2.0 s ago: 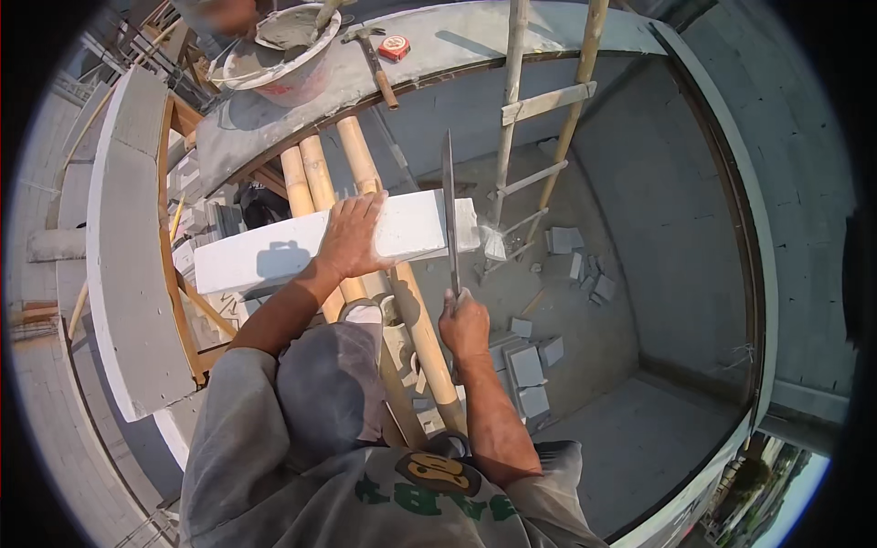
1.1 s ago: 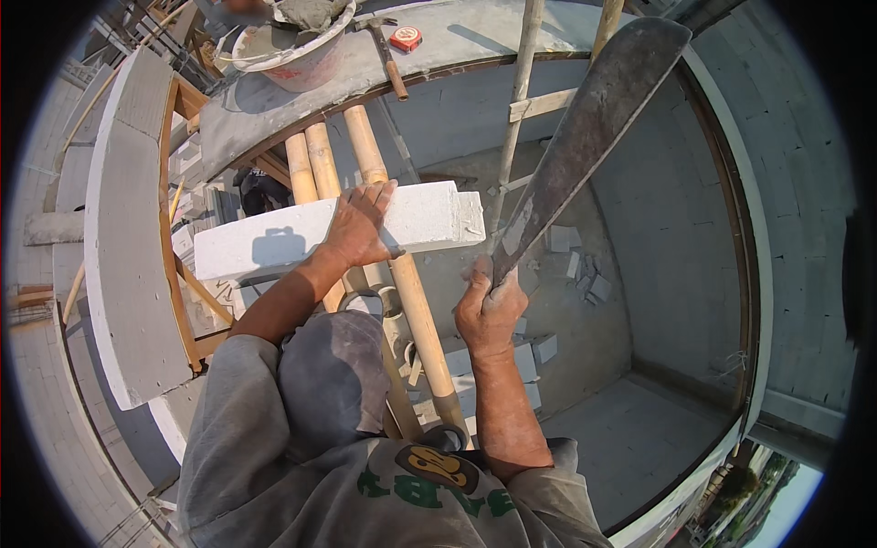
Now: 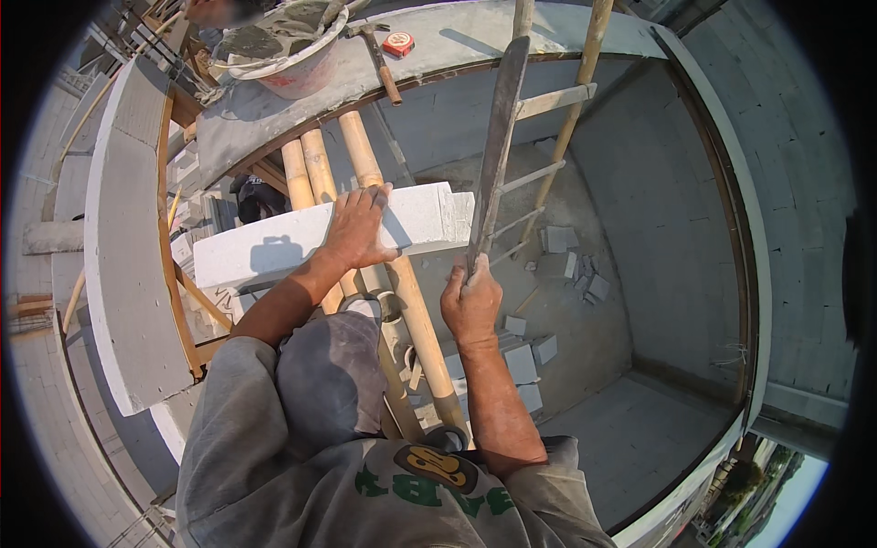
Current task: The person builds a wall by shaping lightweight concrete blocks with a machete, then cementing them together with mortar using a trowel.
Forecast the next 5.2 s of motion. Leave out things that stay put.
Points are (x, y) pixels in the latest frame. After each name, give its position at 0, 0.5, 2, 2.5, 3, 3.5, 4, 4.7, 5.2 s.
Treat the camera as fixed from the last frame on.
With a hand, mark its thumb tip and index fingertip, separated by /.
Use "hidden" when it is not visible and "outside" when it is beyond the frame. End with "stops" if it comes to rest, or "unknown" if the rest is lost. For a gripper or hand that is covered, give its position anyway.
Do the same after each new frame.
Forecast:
white notched concrete block: (334, 238) (333, 237) hidden hidden (344, 234) (351, 234) (354, 236) (341, 234) (341, 234)
long steel machete: (493, 175) (505, 136) (507, 153) (493, 151) (486, 173) (449, 214) (445, 226) (454, 196) (455, 179)
right hand: (456, 268)/(463, 273) (454, 254)/(460, 256) (462, 242)/(459, 250) (458, 243)/(460, 250) (453, 247)/(456, 256) (444, 265)/(447, 269) (444, 263)/(451, 271) (453, 252)/(458, 260) (448, 245)/(452, 245)

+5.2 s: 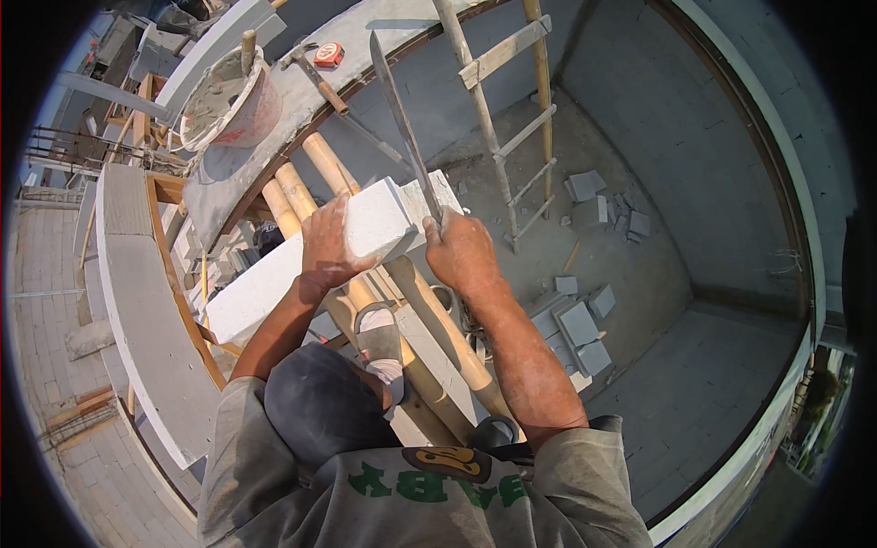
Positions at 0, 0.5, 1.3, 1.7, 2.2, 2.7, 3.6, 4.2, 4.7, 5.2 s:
long steel machete: (418, 164) (423, 150) (493, 199) (442, 175) (424, 205) (510, 186) (454, 209) (494, 202) (519, 197) (459, 212)
right hand: (431, 235)/(440, 233) (433, 237)/(443, 239) (506, 258)/(511, 257) (454, 246)/(464, 256) (437, 265)/(443, 265) (503, 238)/(503, 253) (474, 249)/(484, 263) (491, 238)/(494, 256) (500, 237)/(497, 260) (477, 254)/(490, 269)

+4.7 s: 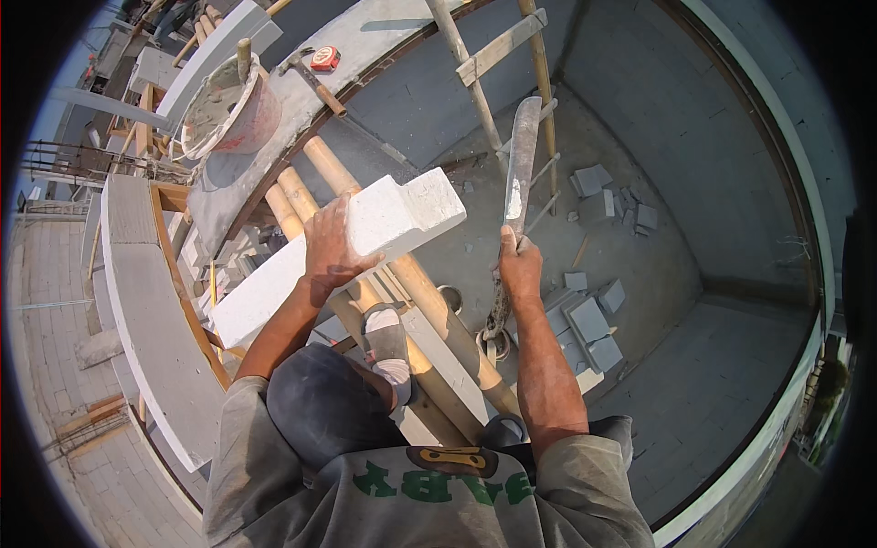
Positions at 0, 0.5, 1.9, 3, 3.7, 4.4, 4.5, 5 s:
long steel machete: (517, 192) (457, 210) (506, 192) (521, 179) (505, 179) (432, 196) (479, 178) (496, 191)
right hand: (500, 233)/(498, 257) (477, 251)/(491, 266) (481, 235)/(490, 252) (493, 221)/(496, 244) (486, 225)/(491, 245) (459, 244)/(477, 258) (474, 227)/(487, 241) (487, 229)/(490, 247)

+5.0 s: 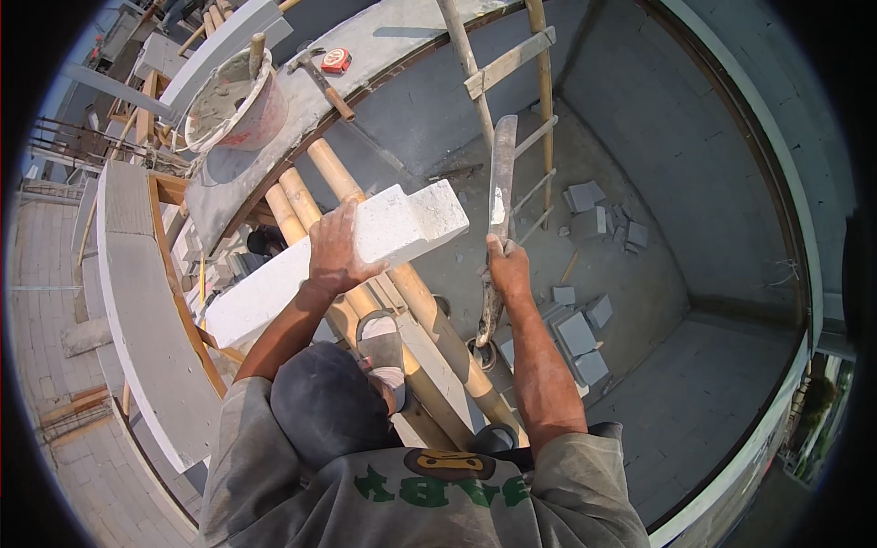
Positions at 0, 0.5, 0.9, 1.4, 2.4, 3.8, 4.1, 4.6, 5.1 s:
white notched concrete block: (335, 259) (336, 258) (339, 257) (340, 258) (324, 262) (295, 269) (301, 267) (331, 293) (300, 256)
long steel machete: (499, 205) (434, 229) (432, 199) (432, 229) (504, 209) (360, 55) stops
right hand: (486, 241)/(487, 259) (454, 270)/(468, 275) (443, 272)/(454, 265) (445, 276)/(454, 271) (506, 236)/(510, 250) (368, 146)/(383, 130) (397, 207)/(436, 196) (420, 202)/(459, 221) (401, 166)/(425, 181)

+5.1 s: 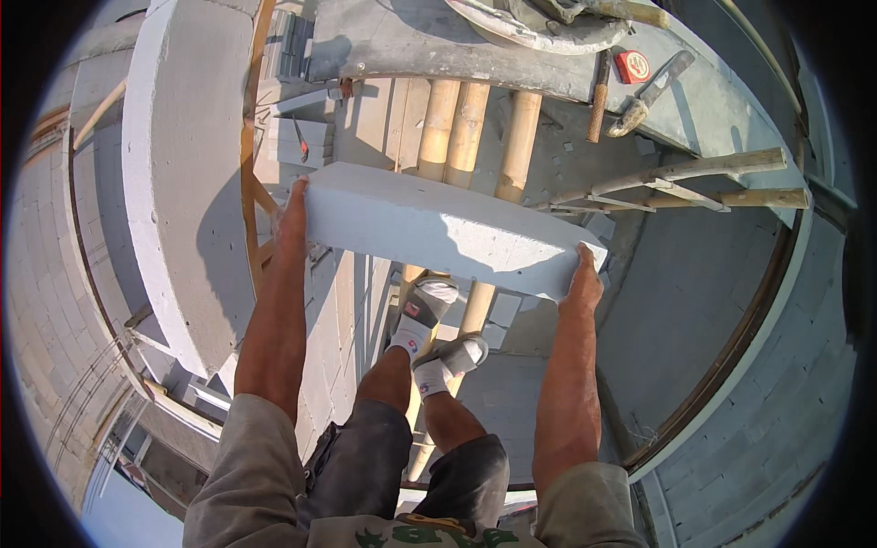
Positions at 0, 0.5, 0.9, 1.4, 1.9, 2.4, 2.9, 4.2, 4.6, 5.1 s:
white notched concrete block: (449, 230) (451, 161) (450, 160) (462, 154) stops
left hand: (306, 176)/(313, 194) (333, 111)/(298, 126) (332, 157)/(301, 162) (339, 253)/(320, 258) (163, 294)/(195, 264) (282, 452)/(290, 443) (342, 459)/(342, 448) (287, 456)/(297, 450) (289, 463)/(306, 456) (312, 453)/(327, 447)
right hand: (581, 248)/(575, 256) (614, 176)/(606, 203) (579, 190)/(605, 212) (566, 214)/(590, 207) (622, 240)/(638, 226) (651, 271)/(671, 246) (514, 258)/(530, 207) (637, 264)/(666, 265) (618, 322)/(644, 325) (612, 311)/(639, 321)

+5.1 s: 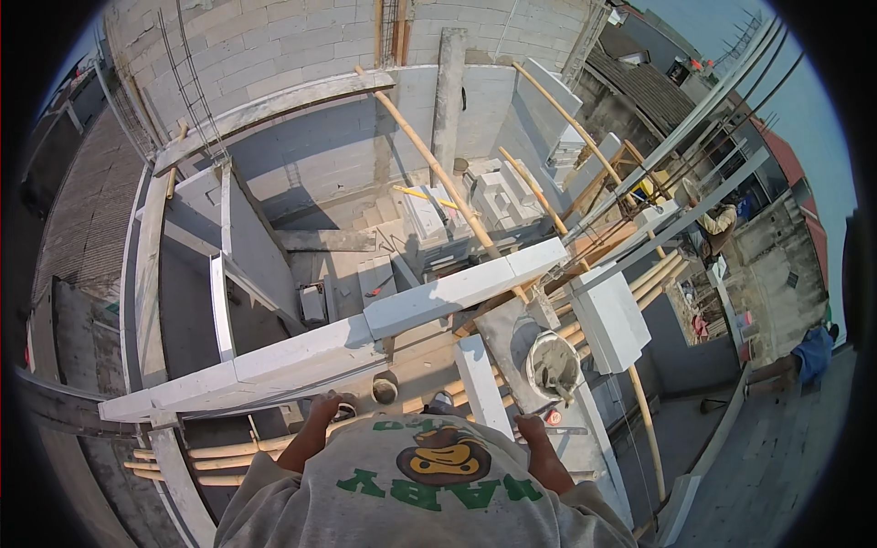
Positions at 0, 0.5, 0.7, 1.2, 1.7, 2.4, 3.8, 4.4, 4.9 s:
wooden-handled mortar trowel: (556, 385) (556, 385) (556, 385) (556, 385) (556, 385) (556, 385) (563, 366) stops
left hand: (336, 395)/(332, 402) (337, 389)/(334, 397) (338, 383)/(336, 389) (335, 385)/(331, 391) (335, 383)/(332, 389) (342, 382)/(336, 388) (417, 414)/(410, 422) (429, 422)/(426, 430) (407, 421)/(402, 429)
right hand: (511, 415)/(512, 427) (510, 420)/(511, 434) (509, 418)/(509, 434) (506, 420)/(506, 432) (499, 431)/(499, 442) (494, 468)/(492, 478) (570, 376)/(577, 376) (570, 357)/(571, 352) (566, 361)/(575, 364)

